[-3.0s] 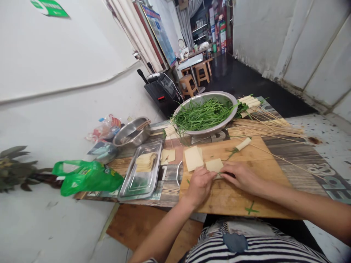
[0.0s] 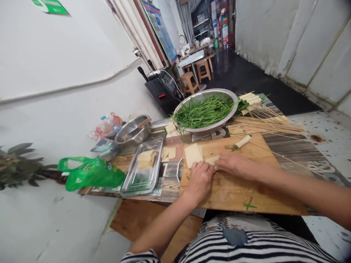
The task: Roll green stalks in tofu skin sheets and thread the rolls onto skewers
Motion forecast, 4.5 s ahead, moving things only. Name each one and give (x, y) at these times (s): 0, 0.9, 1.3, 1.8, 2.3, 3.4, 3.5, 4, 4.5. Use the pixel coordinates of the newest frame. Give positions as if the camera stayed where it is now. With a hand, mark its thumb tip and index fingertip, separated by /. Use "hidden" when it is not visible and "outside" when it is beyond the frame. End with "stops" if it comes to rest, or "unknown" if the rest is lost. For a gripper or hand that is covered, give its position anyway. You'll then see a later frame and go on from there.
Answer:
tofu skin sheet: (212, 162) (212, 163) (214, 162) (213, 159) (219, 161) stops
bamboo skewer with tofu roll: (243, 141) (243, 141) (243, 141) (243, 141) (243, 141) (245, 161) (238, 173) (230, 174) (228, 172)
left hand: (214, 170)/(213, 172) (211, 165)/(213, 165) (208, 163)/(210, 164) (214, 163)/(211, 165) (215, 164)/(214, 167) (217, 163)/(217, 164) stops
right hand: (218, 169)/(219, 170) (215, 164)/(219, 167) (216, 161)/(216, 163) (213, 160)/(216, 162) (257, 145)/(259, 148) (277, 175)/(265, 171) (267, 182)/(257, 181) (251, 180)/(244, 180) (249, 179)/(243, 181)

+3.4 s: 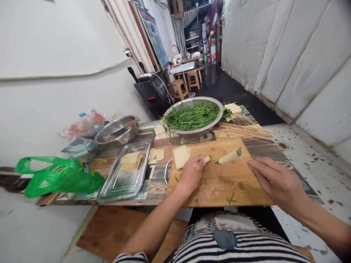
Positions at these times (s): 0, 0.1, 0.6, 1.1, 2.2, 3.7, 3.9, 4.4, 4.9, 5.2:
tofu skin sheet: (206, 159) (206, 159) (206, 159) (207, 159) (209, 156) (229, 143) stops
bamboo skewer with tofu roll: (229, 157) (223, 168) (216, 172) (214, 170) (214, 158) (233, 145) stops
tofu skin sheet: hidden hidden hidden hidden hidden (180, 154) (180, 155) (181, 148) (207, 172) (208, 174)
left hand: (204, 163)/(204, 164) (204, 163)/(204, 165) (204, 163)/(204, 164) (204, 163)/(204, 165) (212, 161)/(210, 156) (173, 164)/(179, 170) (174, 163)/(180, 168) (180, 166)/(182, 165) (182, 168)/(186, 164) (182, 170)/(186, 164)
right hand: (252, 170)/(244, 167) (245, 175)/(238, 176) (233, 178)/(228, 178) (231, 177)/(226, 179) (226, 162)/(225, 165) (183, 159)/(186, 163) (184, 159)/(187, 163) (183, 140)/(185, 144) (219, 183)/(211, 180) (208, 115)/(208, 118)

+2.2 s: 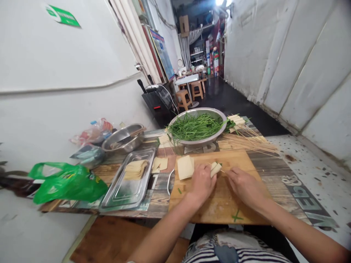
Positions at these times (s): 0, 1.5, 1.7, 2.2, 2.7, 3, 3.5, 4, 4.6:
tofu skin sheet: (213, 167) (234, 156) stops
bamboo skewer with tofu roll: (217, 169) (238, 158) stops
tofu skin sheet: hidden (183, 164) (183, 165) (184, 158) (210, 184) stops
left hand: (215, 173)/(213, 167) (176, 174)/(182, 181) (177, 173)/(183, 179) (184, 176)/(185, 176) (186, 179)/(189, 175) (185, 181)/(189, 175) (187, 185)/(191, 177) (186, 181)/(191, 175) (190, 118)/(192, 114)
right hand: (230, 175)/(229, 178) (186, 169)/(189, 173) (188, 169)/(190, 174) (186, 150)/(189, 154) (223, 196)/(215, 192) (212, 126)/(212, 129) (203, 126)/(203, 126) (205, 120)/(206, 121) (200, 113)/(204, 115)

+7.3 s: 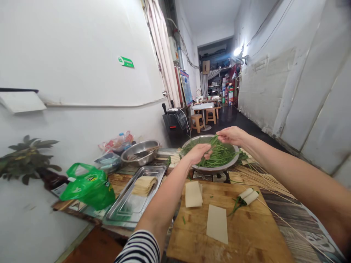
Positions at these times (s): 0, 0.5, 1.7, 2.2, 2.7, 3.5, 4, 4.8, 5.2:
tofu skin sheet: (217, 224) (217, 224) (217, 224) (217, 224) (217, 219) (217, 215) stops
small bunch of green stalks: (213, 143) (210, 148) (217, 220) (216, 225) (217, 226) (217, 225) hidden hidden hidden
left hand: (214, 145)/(215, 150) (209, 147)/(214, 145) (216, 220)/(221, 220) (214, 234)/(219, 223) (212, 223)/(216, 226) (215, 230)/(215, 228) (213, 221)/(216, 223) (211, 223)/(215, 225) (213, 226)/(213, 226)
right hand: (215, 134)/(219, 134) (214, 143)/(213, 146) (222, 223)/(219, 225) (221, 234)/(219, 235) (224, 231)/(220, 233) (221, 231)/(220, 232) (219, 223)/(223, 230) (221, 223)/(218, 232) (220, 226)/(219, 224)

